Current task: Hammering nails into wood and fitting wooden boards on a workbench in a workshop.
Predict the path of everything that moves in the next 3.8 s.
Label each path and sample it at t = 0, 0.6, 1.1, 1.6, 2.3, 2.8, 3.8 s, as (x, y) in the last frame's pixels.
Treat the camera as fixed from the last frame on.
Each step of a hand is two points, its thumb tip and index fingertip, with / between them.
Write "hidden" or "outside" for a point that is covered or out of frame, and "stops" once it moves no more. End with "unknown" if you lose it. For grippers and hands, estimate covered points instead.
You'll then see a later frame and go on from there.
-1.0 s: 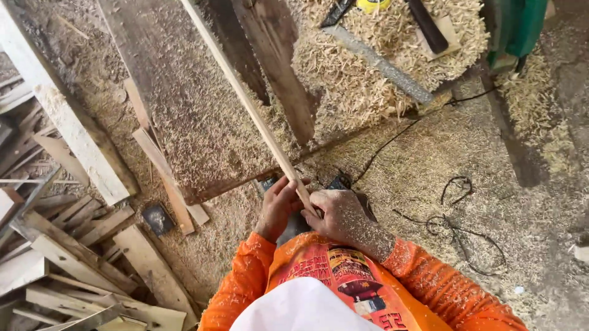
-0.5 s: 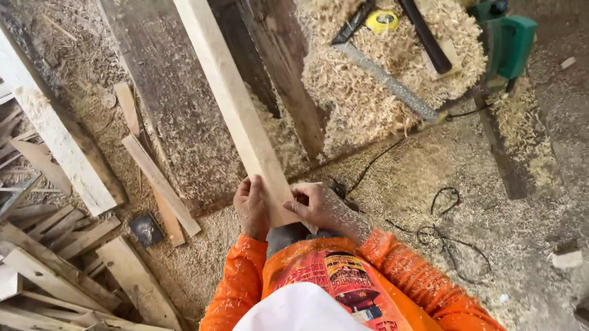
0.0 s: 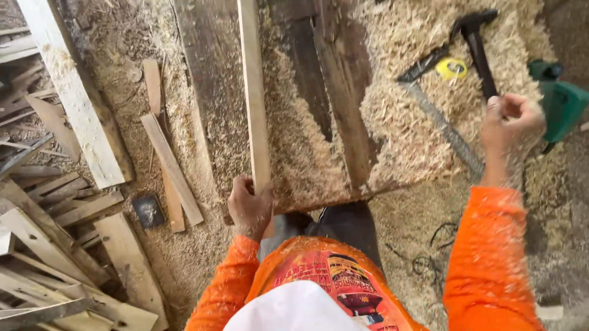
long pale wooden board: (253, 87) (243, 80) (246, 43) stops
claw hammer with black handle: (479, 55) (471, 56) (411, 36) (358, 33) (358, 22) (375, 7) (358, 17)
left hand: (271, 180)/(253, 182) (270, 143)/(245, 139) (337, 45)/(295, 19) (335, 39)/(295, 19) (336, 40)/(297, 19) (337, 37)/(296, 19) (337, 34)/(297, 15)
right hand: (492, 99)/(500, 97) (474, 65)/(489, 68) (420, 39)/(396, 61) (365, 32)/(350, 51) (374, 22)/(358, 42) (372, 16)/(358, 30) (359, 29)/(354, 44)

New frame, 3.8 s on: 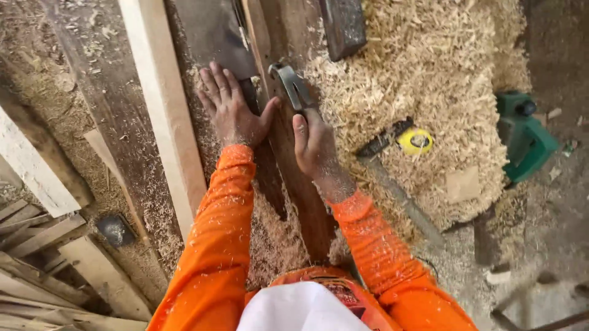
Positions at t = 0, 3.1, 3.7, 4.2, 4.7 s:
long pale wooden board: (163, 101) (259, 215) (293, 205) (267, 217) (252, 193)
claw hammer with black handle: (300, 107) hidden (461, 148) stops
left hand: (280, 101)/(222, 72) (328, 277)/(314, 244) (282, 187)/(248, 166) (301, 266)/(270, 233) (285, 224)/(250, 187)

